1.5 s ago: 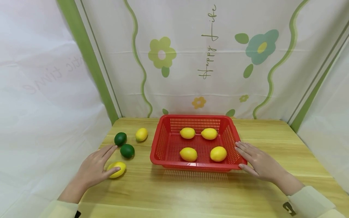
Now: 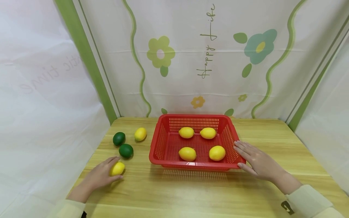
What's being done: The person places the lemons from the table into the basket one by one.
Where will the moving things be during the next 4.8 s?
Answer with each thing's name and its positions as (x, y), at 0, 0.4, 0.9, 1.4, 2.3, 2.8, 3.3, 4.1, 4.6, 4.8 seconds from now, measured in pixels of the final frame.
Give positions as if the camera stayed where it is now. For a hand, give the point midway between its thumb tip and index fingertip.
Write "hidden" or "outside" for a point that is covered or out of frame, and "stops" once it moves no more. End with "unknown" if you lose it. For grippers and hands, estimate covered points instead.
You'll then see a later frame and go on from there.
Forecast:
yellow lemon: (116, 169) (116, 169) (116, 169) (117, 170) (115, 161) (116, 155) (119, 150) (126, 144) (130, 141) (131, 140)
left hand: (120, 168) (120, 169) (120, 170) (120, 171) (118, 160) (118, 154) (121, 149) (128, 143) (130, 140) (132, 138)

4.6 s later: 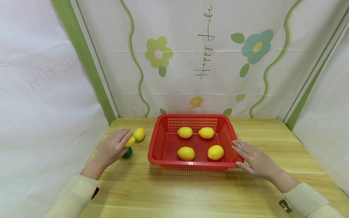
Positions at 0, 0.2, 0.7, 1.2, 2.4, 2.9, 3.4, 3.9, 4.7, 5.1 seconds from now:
yellow lemon: (128, 141) (130, 140) (135, 137) (141, 135) (159, 135) (167, 136) (171, 136) (173, 137) (180, 138) (192, 145)
left hand: (129, 140) (131, 139) (136, 136) (144, 133) (162, 135) (170, 137) (174, 137) stops

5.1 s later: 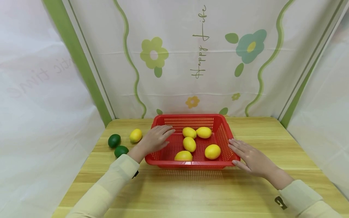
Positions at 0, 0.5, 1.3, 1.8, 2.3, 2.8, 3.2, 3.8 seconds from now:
left hand: (172, 138) (170, 135) (153, 130) (143, 133) (133, 143) (129, 151) (127, 154) (127, 155)

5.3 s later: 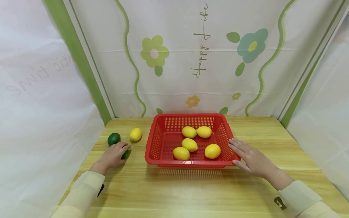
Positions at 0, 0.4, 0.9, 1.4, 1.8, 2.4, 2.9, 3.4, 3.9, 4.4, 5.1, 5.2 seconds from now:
dark green lemon: (123, 153) (123, 153) (122, 153) (123, 151) (124, 148) (126, 146) (127, 142) (131, 138) (136, 133) (146, 130) (157, 129) (159, 129)
left hand: (126, 154) (126, 154) (126, 154) (127, 151) (128, 149) (129, 146) (131, 143) (134, 138) (140, 134) (152, 130) (163, 130) (164, 130)

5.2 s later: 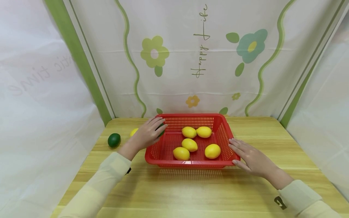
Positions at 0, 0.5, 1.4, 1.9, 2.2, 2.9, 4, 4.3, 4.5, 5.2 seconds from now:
dark green lemon: (159, 130) (165, 131) (173, 132) (174, 133) stops
left hand: (164, 131) (170, 131) (178, 133) (179, 135) (179, 135) (179, 135) (168, 130) (160, 127) (157, 125) (144, 128)

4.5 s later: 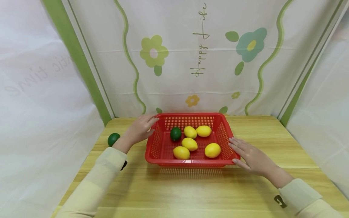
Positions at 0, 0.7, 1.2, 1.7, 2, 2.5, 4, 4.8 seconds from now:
left hand: (157, 125) (143, 127) (142, 129) (142, 130) (141, 130) stops

